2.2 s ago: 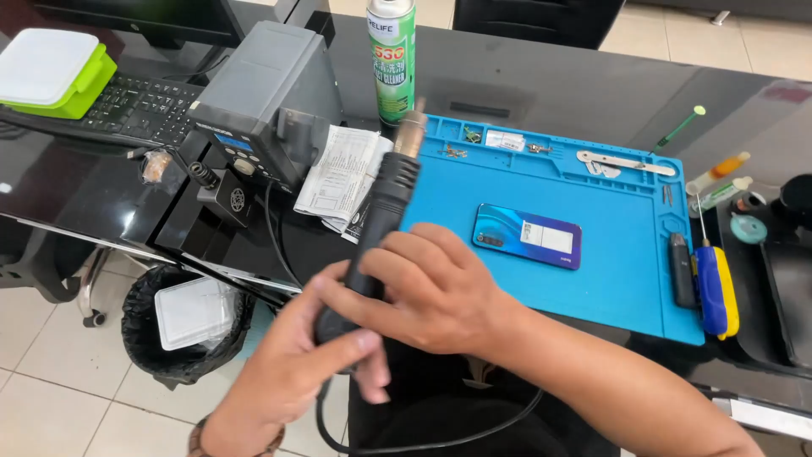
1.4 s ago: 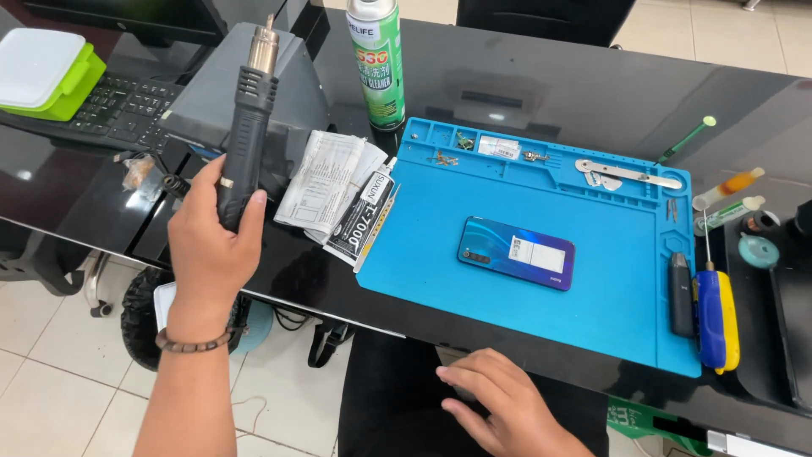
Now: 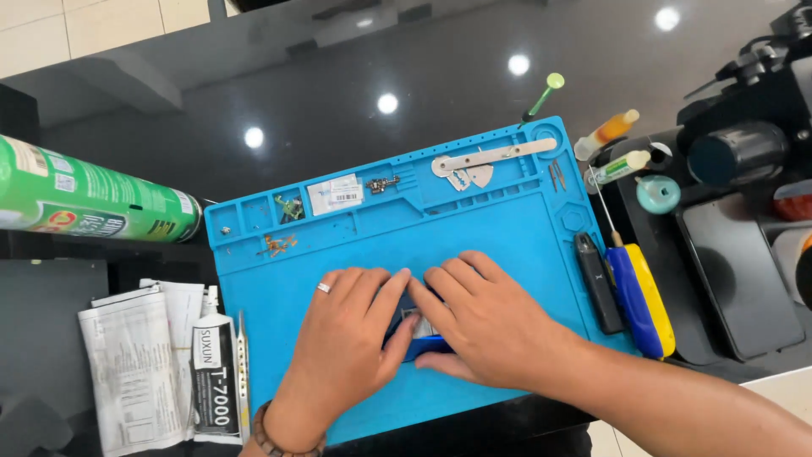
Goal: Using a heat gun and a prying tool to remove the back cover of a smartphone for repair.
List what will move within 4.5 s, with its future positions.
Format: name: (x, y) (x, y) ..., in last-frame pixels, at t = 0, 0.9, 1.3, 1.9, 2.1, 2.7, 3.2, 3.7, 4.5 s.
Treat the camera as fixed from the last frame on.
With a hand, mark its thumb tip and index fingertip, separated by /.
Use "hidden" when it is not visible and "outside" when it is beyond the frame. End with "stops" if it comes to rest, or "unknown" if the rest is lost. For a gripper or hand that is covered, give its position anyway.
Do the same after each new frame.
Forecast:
blue-purple smartphone: (412, 328) (404, 333) (398, 323) (402, 320) (401, 314) (402, 317) (397, 319) (398, 310) (398, 310)
blue silicone work mat: (412, 273) (412, 273) (412, 273) (412, 273) (412, 273) (412, 273) (419, 280) (416, 283) (427, 288)
left hand: (417, 315)/(407, 275) (409, 341)/(386, 331) (364, 308)/(361, 285) (348, 294)/(357, 287) (346, 296)/(351, 272) (366, 317)/(336, 317) (402, 398)/(365, 323) (389, 428)/(366, 430) (370, 429)/(332, 385)
right hand: (416, 360)/(414, 284) (426, 344)/(432, 317) (433, 331)/(427, 312) (431, 327)/(422, 315) (427, 323)/(421, 300) (427, 439)/(431, 417) (435, 419)/(430, 405) (437, 450)/(443, 435) (417, 396)/(402, 326)

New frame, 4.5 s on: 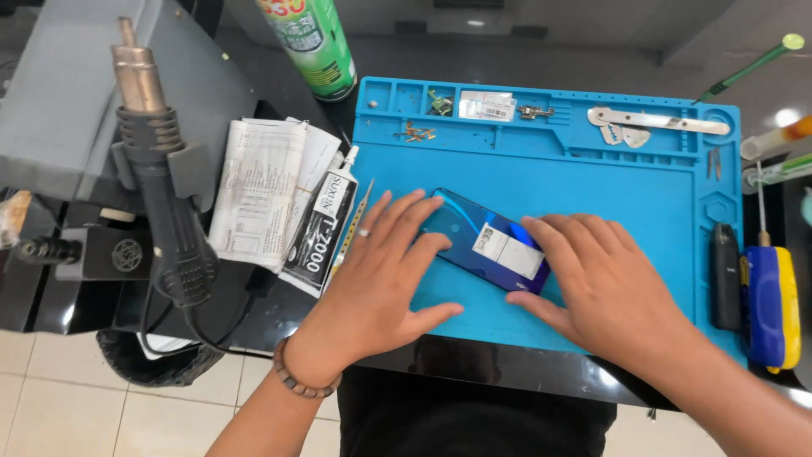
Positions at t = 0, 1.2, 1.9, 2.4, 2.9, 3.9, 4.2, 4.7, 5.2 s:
blue-purple smartphone: (488, 241) (488, 241) (488, 241) (488, 241) (488, 241) (488, 241) (488, 241) (518, 245) (518, 225)
blue silicone work mat: (539, 213) (539, 213) (551, 214) (528, 216) (522, 216) (524, 224) (516, 221) stops
black and gold prying card: hidden hidden hidden hidden hidden (643, 416) outside (756, 260) (709, 195)
left hand: (463, 308)/(445, 248) (587, 368)/(600, 301) (662, 346)/(649, 334) (668, 336)/(645, 335) (668, 335)/(640, 333) (670, 341)/(626, 352) (644, 364)/(622, 352) (553, 281)/(554, 228) (562, 193)/(564, 167)
right hand: (509, 302)/(527, 224) (808, 405)/(810, 393) (801, 375)/outside (638, 383)/(677, 346) (609, 386)/(659, 335) (650, 431)/(653, 431) outside (787, 203)/outside (698, 195)/(788, 162)

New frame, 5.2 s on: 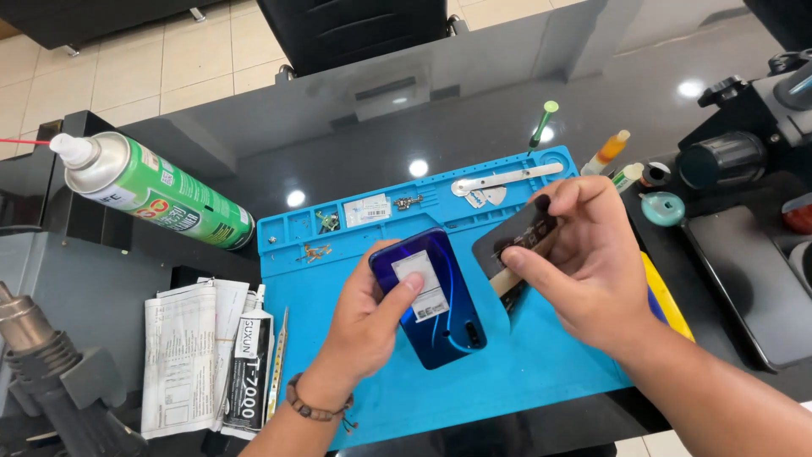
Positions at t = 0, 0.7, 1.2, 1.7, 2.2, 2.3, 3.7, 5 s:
blue-purple smartphone: (428, 300) (428, 311) (441, 315) (445, 330) (450, 332) (450, 332) (441, 316) (448, 323)
black and gold prying card: (518, 254) (517, 273) (509, 283) (511, 287) (512, 289) (512, 289) (515, 292) (502, 302)
left hand: (418, 280)/(420, 254) (416, 305)/(430, 259) (402, 316)/(460, 271) (408, 322)/(461, 279) (425, 337)/(461, 279) (438, 343)/(462, 278) (408, 325)/(455, 273) (418, 333)/(454, 273)
right hand: (512, 255)/(557, 214) (489, 273)/(481, 265) (484, 286)/(477, 275) (485, 295)/(477, 279) (485, 296)/(477, 276) (486, 297)/(477, 278) (490, 305)/(478, 289) (480, 315)/(465, 293)

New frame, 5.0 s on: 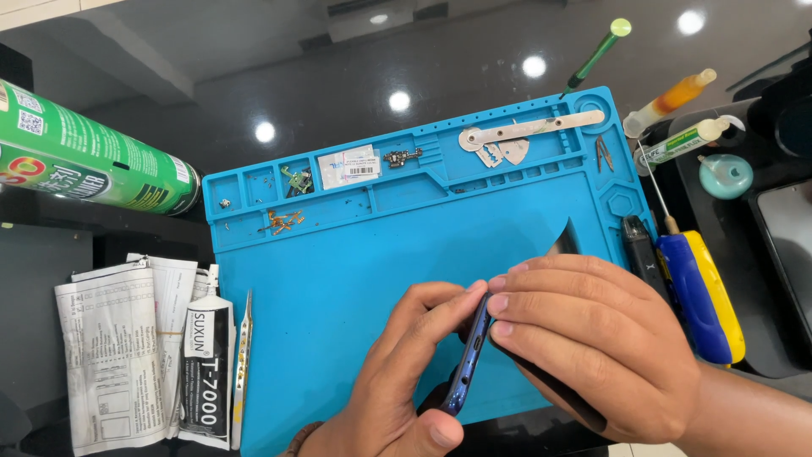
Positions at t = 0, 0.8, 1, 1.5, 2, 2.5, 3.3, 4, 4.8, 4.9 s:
blue-purple smartphone: (467, 355) (462, 362) (460, 363) (458, 356) (447, 356) (458, 357) (467, 360) (398, 347) (349, 331) (349, 339)
black and gold prying card: (556, 343) (558, 331) (558, 332) (555, 321) (546, 310) (545, 330) (543, 335) (534, 266) (490, 340) (490, 340)
left hand: (442, 429)/(477, 285) (445, 438)/(476, 292) (442, 437)/(474, 292) (440, 429)/(470, 291) (412, 425)/(465, 294) (428, 433)/(470, 291) (455, 449)/(468, 292) (349, 382)/(415, 264) (297, 344)/(365, 247) (298, 349)/(366, 249)
right hand: (521, 359)/(498, 322) (511, 356)/(495, 330) (505, 351)/(495, 330) (507, 330)/(494, 305) (507, 304)/(504, 298) (504, 314)/(495, 299) (502, 316)/(498, 294) (508, 278)/(490, 278) (480, 166)/(507, 151) (472, 161)/(500, 156)

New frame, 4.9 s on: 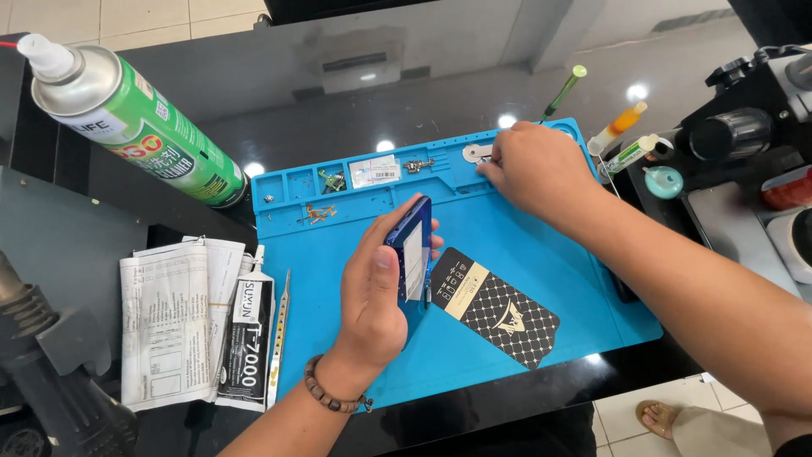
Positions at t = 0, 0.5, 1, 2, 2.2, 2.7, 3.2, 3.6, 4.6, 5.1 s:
blue-purple smartphone: (412, 259) (414, 259) (417, 260) (419, 262) (430, 267) (446, 242) (459, 232) (464, 235) (466, 234) (466, 242)
metal pry tool with round tip: (510, 147) (515, 148) (511, 153) (499, 206) (521, 213) (531, 241) hidden hidden (546, 219) (550, 219)
left hand: (386, 252)/(419, 204) (387, 254)/(420, 206) (390, 255)/(420, 208) (390, 252)/(426, 207) (401, 246)/(441, 214) (417, 230)/(455, 215) (442, 238)/(463, 216) (450, 250)/(466, 216) (455, 253)/(469, 216) (458, 266)/(466, 220)
right hand: (478, 167)/(499, 165) (481, 165)/(499, 171) (477, 169)/(505, 171) (485, 197)/(497, 181) (495, 208)/(489, 203) (492, 216)/(483, 203) (496, 224)/(489, 214) (502, 223)/(490, 210) (509, 225)/(490, 213) (508, 227)/(485, 210)

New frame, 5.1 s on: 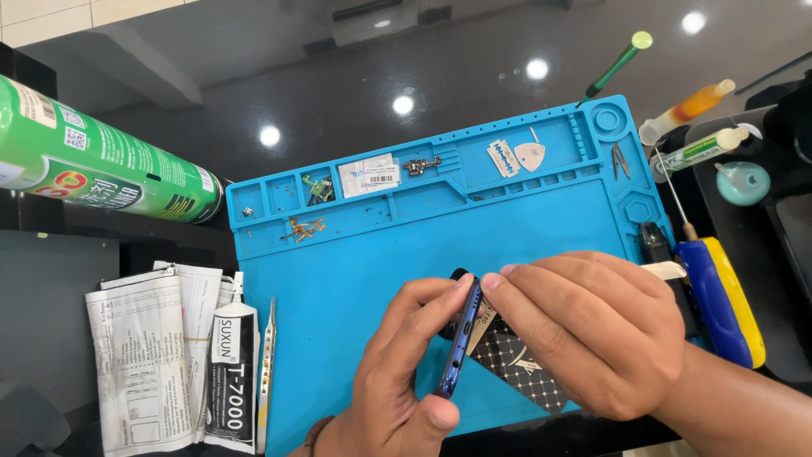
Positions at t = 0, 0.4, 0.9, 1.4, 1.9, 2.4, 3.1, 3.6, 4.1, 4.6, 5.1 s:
blue-purple smartphone: (459, 339) (460, 337) (460, 342) (444, 356) (430, 380) (433, 383) (427, 379) (418, 352) (425, 345) (415, 341) (409, 340)
metal pry tool with round tip: (584, 277) (595, 275) (606, 274) (607, 282) (569, 324) (584, 321) (587, 298) (556, 289) (541, 286) (531, 291) (511, 293)
left hand: (440, 410)/(465, 285) (437, 408)/(470, 282) (431, 409)/(471, 286) (403, 392)/(471, 296) (392, 387)/(469, 301) (395, 378)/(468, 309) (387, 330)/(472, 307) (353, 302)/(453, 274) (360, 327)/(445, 276) (343, 321)/(438, 268) (345, 303)/(430, 259)
right hand: (520, 319)/(490, 279) (535, 323)/(494, 280) (533, 322)/(501, 288) (522, 300)/(493, 295) (525, 301)/(488, 302) (517, 305)/(484, 310) (505, 301)/(476, 289) (495, 285)/(473, 248) (483, 279)/(480, 286) (479, 287)/(477, 283) (472, 287)/(467, 278)

